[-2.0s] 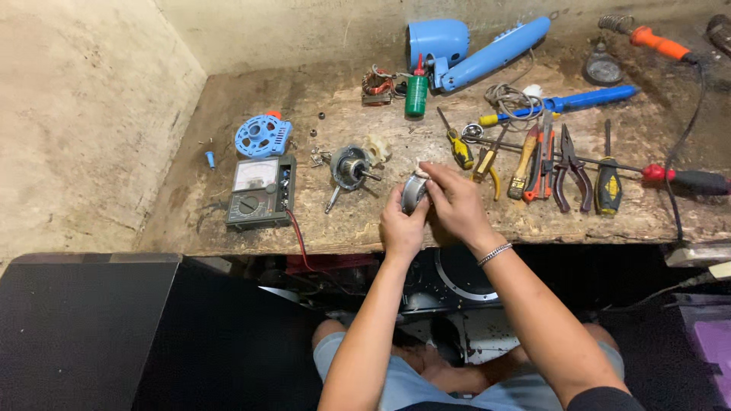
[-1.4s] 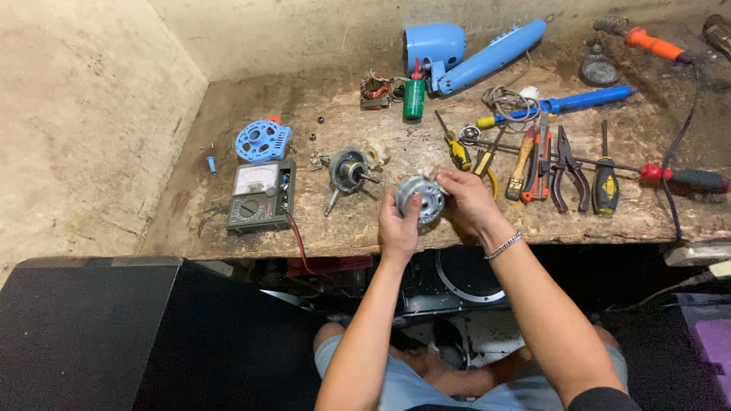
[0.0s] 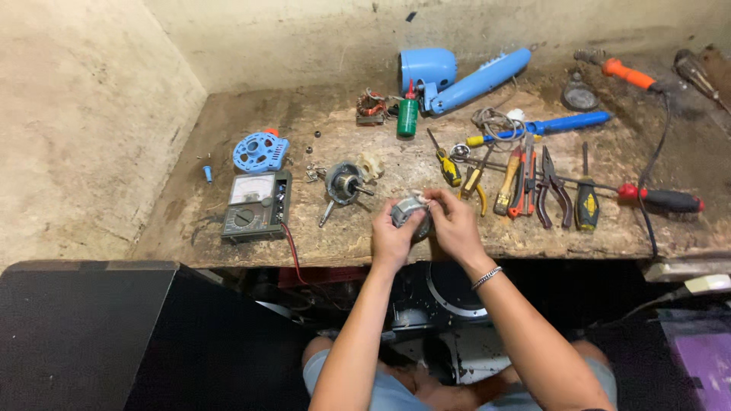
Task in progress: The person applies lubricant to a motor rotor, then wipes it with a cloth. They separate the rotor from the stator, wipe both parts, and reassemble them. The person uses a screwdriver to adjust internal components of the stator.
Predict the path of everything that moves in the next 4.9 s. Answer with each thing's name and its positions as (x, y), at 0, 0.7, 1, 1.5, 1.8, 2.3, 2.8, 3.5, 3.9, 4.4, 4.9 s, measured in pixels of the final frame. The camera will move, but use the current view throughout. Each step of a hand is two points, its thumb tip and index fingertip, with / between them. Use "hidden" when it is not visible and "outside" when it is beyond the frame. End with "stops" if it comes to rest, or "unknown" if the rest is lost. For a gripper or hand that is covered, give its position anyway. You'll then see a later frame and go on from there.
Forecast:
round silver motor end cover: (411, 216) (401, 205) (410, 206) (407, 207) (404, 208) (405, 204) (409, 203) (405, 202) stops
small white cloth wad: (420, 198) (392, 186) (412, 180) (405, 183) (402, 189) (414, 180) (428, 181) (427, 175) (422, 184) (420, 190) (412, 194)
left hand: (422, 213)/(411, 207) (402, 203)/(401, 199) (421, 208)/(413, 206) (418, 208)/(409, 204) (414, 208)/(409, 202) (415, 212)/(403, 205) (417, 211)/(406, 208) (417, 206)/(404, 205) (412, 202)/(401, 200) (410, 200)/(402, 199) (399, 199)/(400, 195)
right hand: (432, 203)/(423, 196) (392, 202)/(394, 199) (415, 191)/(414, 186) (411, 195)/(409, 191) (403, 201)/(405, 201) (420, 189)/(414, 184) (438, 180)/(424, 176) (436, 184)/(423, 170) (425, 188)/(417, 180) (429, 191)/(416, 189) (414, 202)/(414, 192)

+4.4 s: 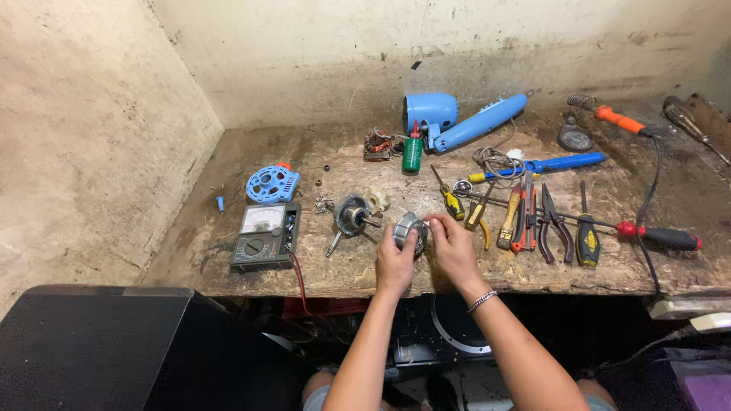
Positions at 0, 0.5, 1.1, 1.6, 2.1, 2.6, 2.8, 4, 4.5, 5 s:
small white cloth wad: (426, 223) (418, 226) (423, 226) (410, 238) (414, 233) (407, 234) (420, 218) (427, 225) (427, 237) (423, 232)
left hand: (416, 232)/(408, 231) (406, 231)/(407, 227) (407, 233)/(406, 225) (394, 232)/(400, 225) (403, 231)/(409, 227) (395, 230)/(403, 226) (400, 231)/(408, 226) (408, 237)/(404, 230) stops
right hand: (434, 224)/(422, 222) (420, 234)/(420, 225) (421, 232)/(421, 222) (410, 251)/(411, 248) (414, 241)/(413, 232) (413, 237)/(410, 232) (418, 227)/(419, 220) (429, 231)/(429, 222) (429, 236)/(430, 232) (424, 235)/(425, 232)

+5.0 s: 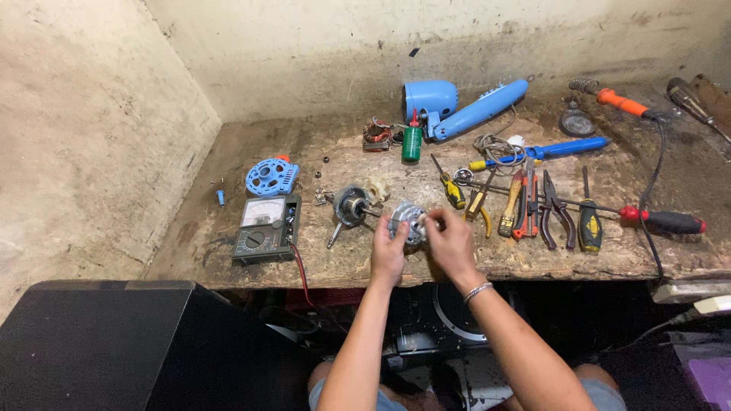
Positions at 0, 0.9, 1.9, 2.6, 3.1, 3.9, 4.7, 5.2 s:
round silver motor end cover: (408, 224) (413, 229) (414, 233) (408, 233) (412, 235) (416, 238) (413, 241) (410, 243)
small white cloth wad: (423, 221) (444, 227) (441, 225) (406, 246) (412, 232) (418, 240) (453, 226) (467, 226)
left hand: (408, 225)/(403, 219) (390, 222)/(399, 222) (413, 230)/(407, 214) (395, 216)/(409, 214) (396, 213)/(424, 209) (401, 213)/(426, 210) (392, 220)/(415, 213) (388, 222)/(416, 215)
right hand: (423, 224)/(424, 221) (435, 224)/(435, 219) (451, 216)/(443, 212) (406, 253)/(401, 242) (416, 237)/(409, 225) (424, 248)/(431, 251) (455, 227)/(445, 222) (473, 201)/(470, 183)

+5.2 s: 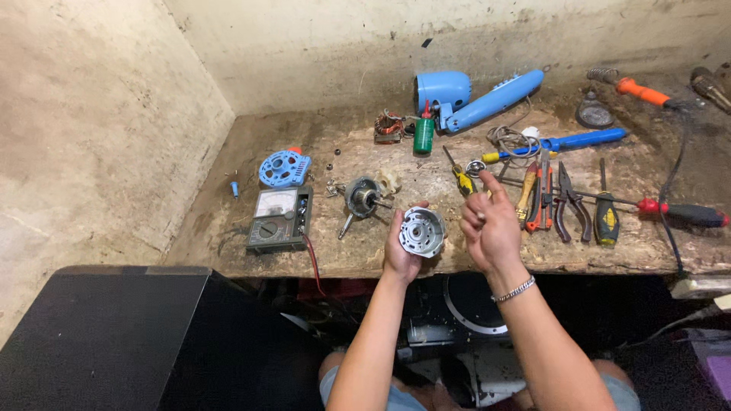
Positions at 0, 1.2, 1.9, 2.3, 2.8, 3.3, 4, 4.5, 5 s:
round silver motor end cover: (421, 232) (424, 228) (432, 225) (447, 218) (446, 217) (441, 210) (421, 224) stops
small white cloth wad: (480, 215) hidden hidden hidden hidden (444, 196) stops
motor rotor with shaft in metal housing: (364, 198) (364, 198) (364, 198) (364, 198) (364, 198) (364, 198) (363, 193) (385, 197) (406, 210)
left hand: (400, 211)/(428, 203) (409, 211)/(423, 212) (410, 204)/(425, 212) (412, 204)/(430, 206) (422, 213)/(425, 204) (425, 227)/(407, 202) (376, 195)/(346, 185) (380, 189)/(371, 189) (379, 203)/(394, 189)
right hand: (487, 190)/(484, 172) (434, 224)/(435, 226) (427, 244)/(448, 190) (437, 239)/(461, 193) (437, 237)/(461, 195) (443, 232)/(452, 220) (425, 245)/(429, 227) (426, 220)/(422, 208) (428, 204)/(443, 221)

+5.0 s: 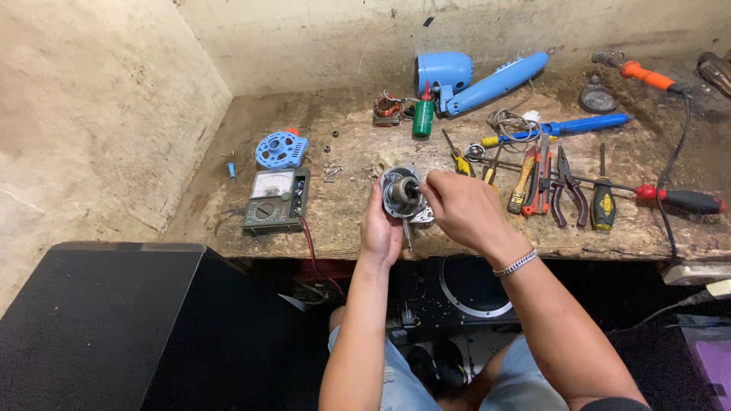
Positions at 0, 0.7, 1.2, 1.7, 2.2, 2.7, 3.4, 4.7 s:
motor rotor with shaft in metal housing: (402, 192) (388, 194) (378, 196) (359, 181) (352, 177) stops
small metal bearing retainer ring: (474, 152) (474, 152) (474, 152) (458, 156) (468, 149) (473, 153) (460, 156) (417, 206)
left hand: (375, 184)/(390, 170) (360, 188)/(381, 174) (355, 187)/(372, 173) (346, 155)/(347, 161) (360, 164)/(325, 158) (391, 206)/(392, 201) (393, 206)/(390, 202) (389, 206)/(382, 201)
right hand: (423, 185)/(438, 202) (417, 195)/(419, 180) (482, 150)/(473, 149) (452, 163)/(451, 159) (478, 148)/(469, 149) (476, 156)/(474, 149) (464, 165)/(461, 163) (418, 215)/(419, 203)

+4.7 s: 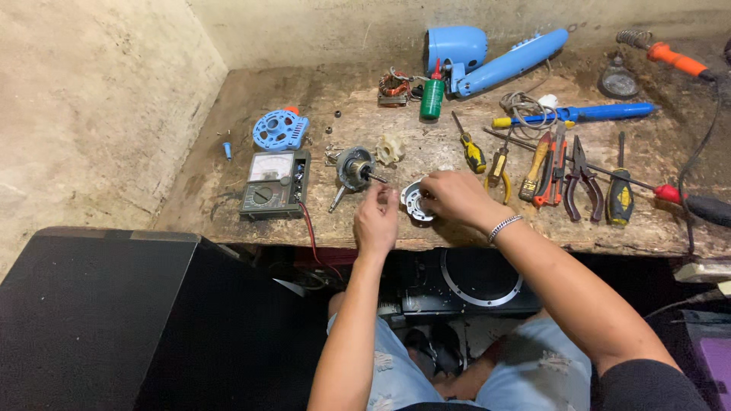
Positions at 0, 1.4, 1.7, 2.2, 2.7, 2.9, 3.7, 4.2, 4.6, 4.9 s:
round silver motor end cover: (418, 201) (426, 202) (425, 202) (419, 202) (416, 203) (416, 203) (425, 206) (431, 206) stops
small metal bearing retainer ring: (425, 196) (461, 204) (459, 191) (429, 192) (428, 195) (428, 197) (427, 203) (432, 208) stops
left hand: (396, 196)/(388, 191) (403, 202)/(398, 195) (403, 202)/(398, 195) (401, 202)/(398, 196) (401, 202)/(398, 196) (400, 203)/(399, 198) (416, 193)/(404, 191) (426, 203)/(411, 194) (429, 209)/(419, 196) (428, 208)/(420, 191)
right hand: (425, 206)/(427, 193) (466, 203)/(469, 197) (465, 196)/(469, 185) (432, 189)/(435, 183) (427, 188)/(430, 189) (429, 194)/(428, 196) (430, 214)/(430, 200) (443, 213)/(448, 193) (445, 209)/(444, 182) (439, 208)/(445, 184)

